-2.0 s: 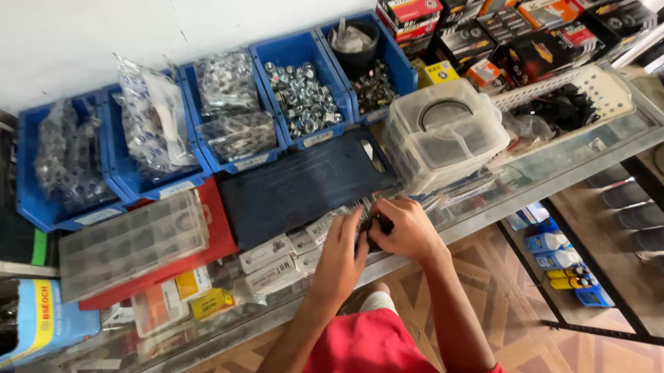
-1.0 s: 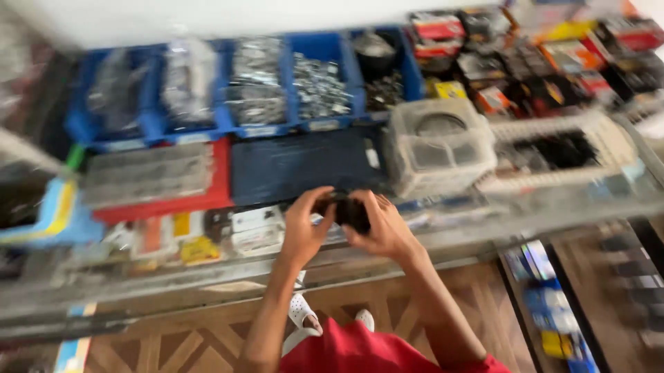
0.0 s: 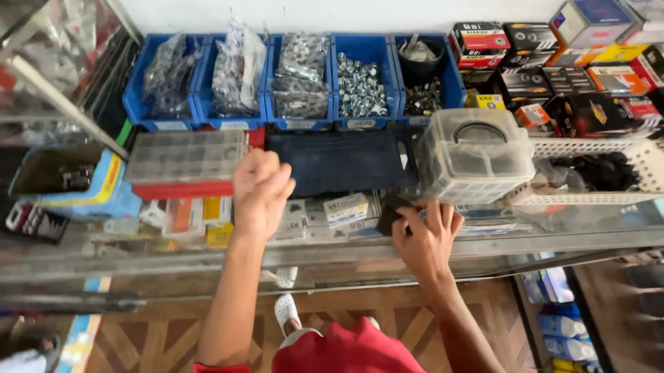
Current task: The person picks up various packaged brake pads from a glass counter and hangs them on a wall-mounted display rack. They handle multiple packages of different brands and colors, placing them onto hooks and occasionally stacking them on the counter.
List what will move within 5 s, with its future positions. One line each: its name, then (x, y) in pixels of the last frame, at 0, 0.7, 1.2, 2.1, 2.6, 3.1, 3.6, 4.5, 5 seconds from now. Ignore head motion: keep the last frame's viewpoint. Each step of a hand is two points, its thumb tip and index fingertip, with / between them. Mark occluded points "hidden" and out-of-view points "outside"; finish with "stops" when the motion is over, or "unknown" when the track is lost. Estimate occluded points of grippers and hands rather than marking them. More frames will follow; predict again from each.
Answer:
dark cloth: (395, 214) (394, 204) (393, 195) stops
yellow Yamakoto brake pad pack: hidden hidden hidden outside outside (280, 77) (284, 148) (279, 156) (279, 156)
left hand: (285, 171)/(258, 181) (261, 177)/(250, 180) (267, 63)/(258, 90) outside unknown
right hand: (405, 219)/(400, 215) (363, 144)/(353, 124) outside outside outside outside (325, 46)/(311, 35) outside outside

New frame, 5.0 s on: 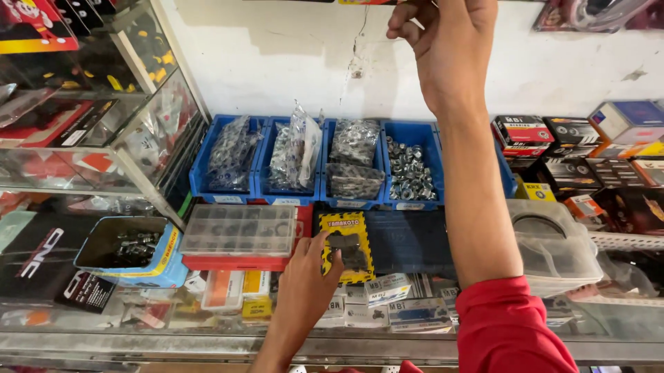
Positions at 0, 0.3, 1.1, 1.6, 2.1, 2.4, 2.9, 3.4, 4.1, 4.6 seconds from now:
yellow Yamakoto brake pad pack: (365, 2) (399, 5) (364, 121) (348, 246) (358, 245) stops
yellow GPC brake pad pack: hidden hidden hidden hidden hidden hidden outside (421, 6) outside outside
left hand: (338, 255)/(325, 233) (342, 263)/(331, 240) (316, 248)/(327, 230) (333, 264)/(332, 254) (340, 256)/(325, 242) (350, 228)/(338, 206) (351, 222)/(344, 198) (350, 206)/(350, 184) outside outside
right hand: outside outside (415, 157)/(404, 148) (372, 272)/(374, 286) (407, 227)/(403, 236) (450, 22)/(446, 8) outside outside outside (525, 1)/outside

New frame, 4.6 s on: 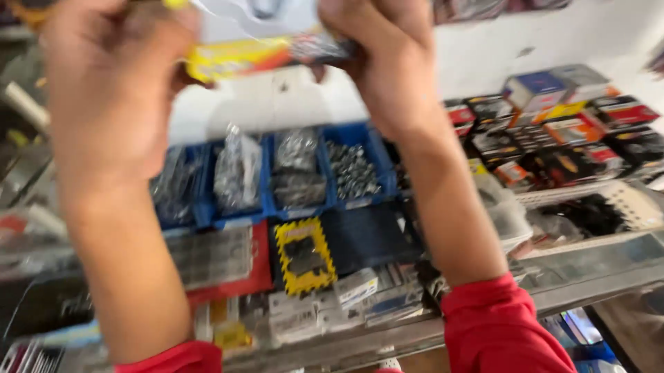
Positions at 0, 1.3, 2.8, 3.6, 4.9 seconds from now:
yellow GPC brake pad pack: (265, 26) (287, 258) (303, 286) (308, 255) (301, 264)
left hand: (182, 29)/outside (273, 285)/(270, 273) (315, 314)/(294, 298) (320, 299)/(316, 285) (221, 77)/(192, 46)
right hand: (334, 20)/(324, 3) (316, 268)/(321, 270) (336, 280)/(332, 262) (343, 234)/(330, 221) (278, 8)/outside

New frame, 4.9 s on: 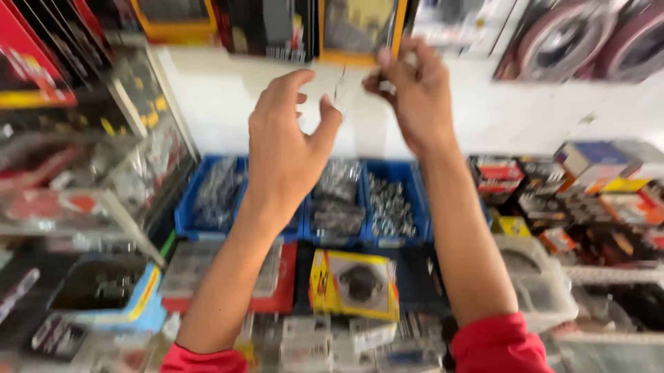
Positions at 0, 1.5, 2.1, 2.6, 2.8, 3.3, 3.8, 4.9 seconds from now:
orange Kawazono brake pad pack: (360, 26) (350, 151) (355, 279) (354, 278) (354, 276) (360, 270) stops
orange Kawazono brake pad pack: hidden hidden hidden hidden hidden (357, 52) (357, 52) (375, 4)
left hand: (329, 108)/(313, 80) (315, 180)/(328, 158) (331, 289)/(316, 272) (343, 299)/(317, 262) (336, 308)/(322, 264) (336, 221)/(311, 195) (352, 110)/(343, 89) (323, 63)/(339, 56)
right hand: (386, 58)/(389, 50) (428, 157)/(410, 136) (393, 271)/(391, 250) (385, 288)/(394, 265) (391, 289)/(395, 266) (395, 134)/(391, 124) (399, 55)/(410, 54) (415, 69)/(410, 67)

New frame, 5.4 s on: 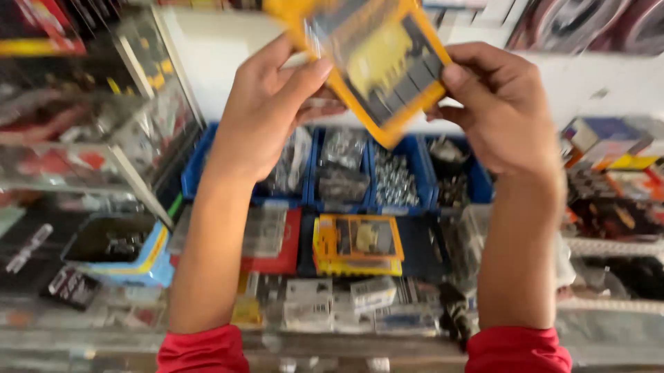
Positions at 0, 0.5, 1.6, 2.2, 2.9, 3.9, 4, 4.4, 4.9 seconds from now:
orange Kawazono brake pad pack: (368, 57) (358, 240) (372, 225) (372, 225) (372, 225) hidden hidden hidden hidden
orange Kawazono brake pad pack: hidden hidden outside outside outside (360, 243) (360, 243) (369, 250) (369, 250)
left hand: (320, 74)/(330, 48) (330, 242)/(319, 241) (374, 25)/(366, 3) (364, 9)/(375, 5) outside (336, 246)/(319, 231) (336, 242)/(315, 233) (351, 183)/(330, 157) (377, 19)/(352, 1)
right hand: (450, 74)/(439, 56) (397, 235)/(393, 213) (412, 10)/(400, 7) (423, 2)/(424, 5) (424, 17)/outside (398, 237)/(397, 224) (397, 234)/(399, 222) (401, 159)/(394, 149) (400, 4)/outside

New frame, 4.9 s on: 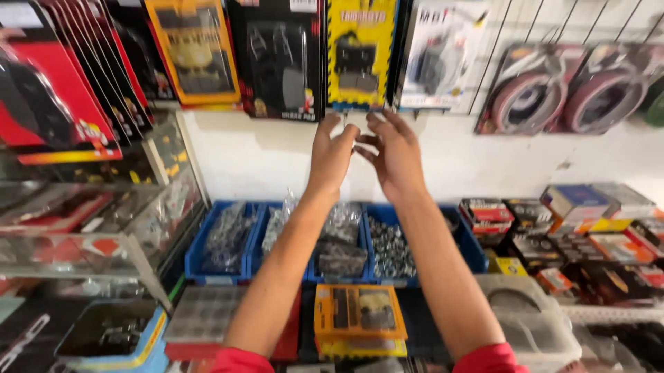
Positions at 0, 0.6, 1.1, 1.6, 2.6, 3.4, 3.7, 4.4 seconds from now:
yellow Yamakoto brake pad pack: (359, 50) (359, 50) (369, 73) (374, 117) (357, 306) stops
blue brake pad pack: hidden hidden hidden hidden hidden (359, 97) (366, 102) (375, 84)
left hand: (356, 129)/(337, 115) (356, 112)/(357, 118) (367, 122)/(368, 115) (365, 161)/(360, 127) (325, 285)/(309, 272) (343, 146)/(347, 132) (342, 148)/(356, 137) (332, 125)/(332, 106)
right hand: (372, 119)/(382, 109) (381, 105)/(382, 114) (406, 125)/(408, 132) (424, 147)/(423, 142) (387, 273)/(385, 267) (384, 111)/(379, 124) (397, 121)/(391, 132) (414, 135)/(413, 145)

